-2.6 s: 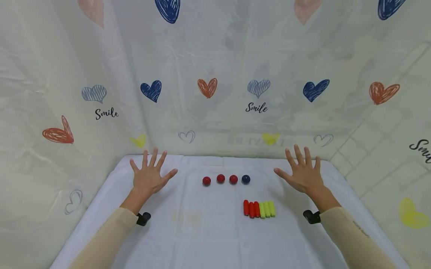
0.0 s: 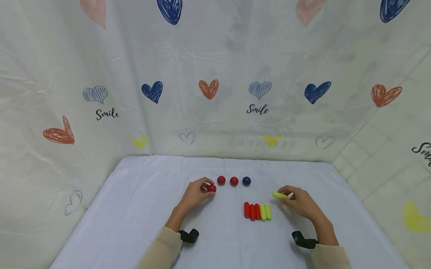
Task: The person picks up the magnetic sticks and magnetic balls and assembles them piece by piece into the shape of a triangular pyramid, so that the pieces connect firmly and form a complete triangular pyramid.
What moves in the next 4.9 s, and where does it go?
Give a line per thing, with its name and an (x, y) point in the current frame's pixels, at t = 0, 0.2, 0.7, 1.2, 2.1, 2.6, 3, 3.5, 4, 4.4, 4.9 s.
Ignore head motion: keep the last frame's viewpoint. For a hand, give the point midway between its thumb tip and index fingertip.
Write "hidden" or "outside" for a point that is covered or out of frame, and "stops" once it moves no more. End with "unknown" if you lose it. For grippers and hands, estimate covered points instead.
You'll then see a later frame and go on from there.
red magnetic ball: (212, 189) (215, 190) (216, 191) (217, 192) (217, 194) (215, 195) (212, 195) (206, 193) stops
yellow magnetic stick: (280, 196) (268, 190) (242, 189) (232, 191) (229, 194) (227, 196) (224, 195) (218, 192) (214, 193) stops
left hand: (219, 190) (222, 190) (224, 192) (226, 192) (227, 194) (228, 198) (224, 197) (218, 195) stops
right hand: (285, 199) (273, 192) (246, 191) (237, 194) (234, 197) (233, 198) (239, 194) (254, 186) (254, 181) stops

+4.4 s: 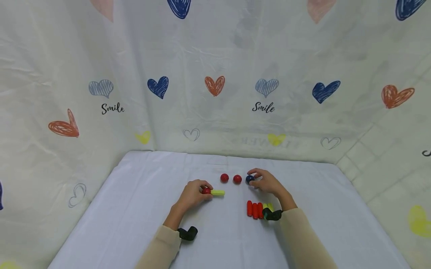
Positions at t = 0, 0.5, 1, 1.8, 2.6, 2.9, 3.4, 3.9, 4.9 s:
red magnetic ball: (207, 192) (207, 192) (208, 191) (209, 189) (210, 189) (210, 189) (211, 192) (210, 196) (207, 207)
blue magnetic ball: (250, 179) (252, 179) (248, 182) (239, 186) (234, 189) (233, 189) (234, 189) (233, 191) (223, 192)
right hand: (255, 179) (256, 180) (253, 182) (243, 188) (238, 189) (238, 190) (239, 190) (237, 192) (233, 193)

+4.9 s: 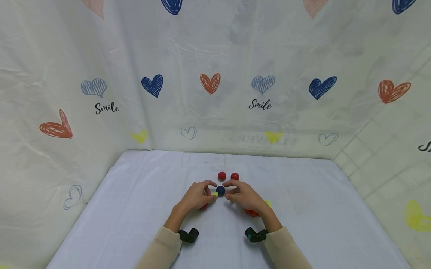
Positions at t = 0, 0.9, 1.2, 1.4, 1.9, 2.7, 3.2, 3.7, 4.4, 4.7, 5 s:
blue magnetic ball: (220, 191) (210, 187) stops
yellow magnetic stick: (269, 203) (269, 203) (269, 203) (269, 203) (271, 205) (272, 200) (261, 192) (240, 190) (222, 191) (218, 192) (217, 193)
left hand: (222, 193) (216, 189) (215, 187) (214, 186) (214, 185) (215, 186) stops
right hand: (230, 191) (264, 181) (272, 193) (273, 202) (276, 202) (276, 199) (266, 191) (246, 189) (227, 190) (223, 191) (223, 192)

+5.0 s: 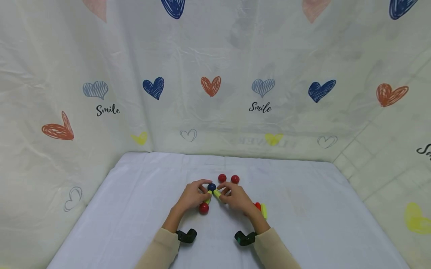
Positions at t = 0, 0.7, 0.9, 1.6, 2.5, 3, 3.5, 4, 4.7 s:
red magnetic ball: (204, 208) (212, 214) (216, 215) stops
red magnetic ball: (235, 179) (235, 179) (235, 179) (235, 179) (235, 179) (235, 179) (235, 181) (235, 185) (228, 192)
right hand: (224, 194) (225, 195) (226, 194) (230, 189) (247, 179) (242, 178) (240, 180) (240, 186) (233, 193)

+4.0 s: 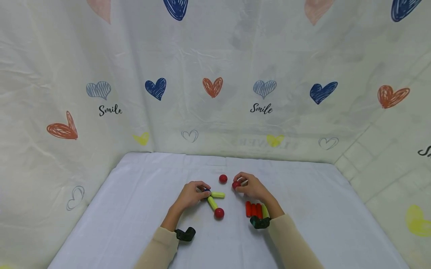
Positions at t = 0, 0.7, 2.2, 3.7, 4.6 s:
red magnetic ball: (236, 185) (229, 192) (228, 193) (224, 191) (224, 190)
yellow magnetic stick: (265, 211) (265, 211) (265, 211) (268, 207) (247, 193)
right hand: (241, 186) (234, 193) (249, 189) (271, 204) (252, 189)

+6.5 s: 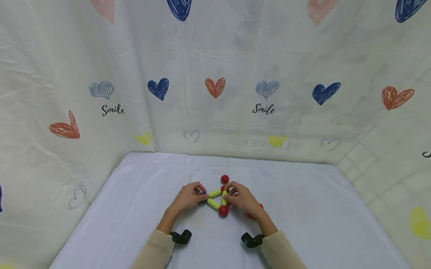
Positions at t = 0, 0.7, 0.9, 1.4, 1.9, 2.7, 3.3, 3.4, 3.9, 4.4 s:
red magnetic ball: (224, 189) (224, 189) (224, 189) (222, 189) (221, 188) (218, 186) stops
right hand: (230, 195) (230, 197) (230, 198) (229, 199) (229, 198) (263, 193) (268, 207) (269, 206) (266, 204) (263, 195)

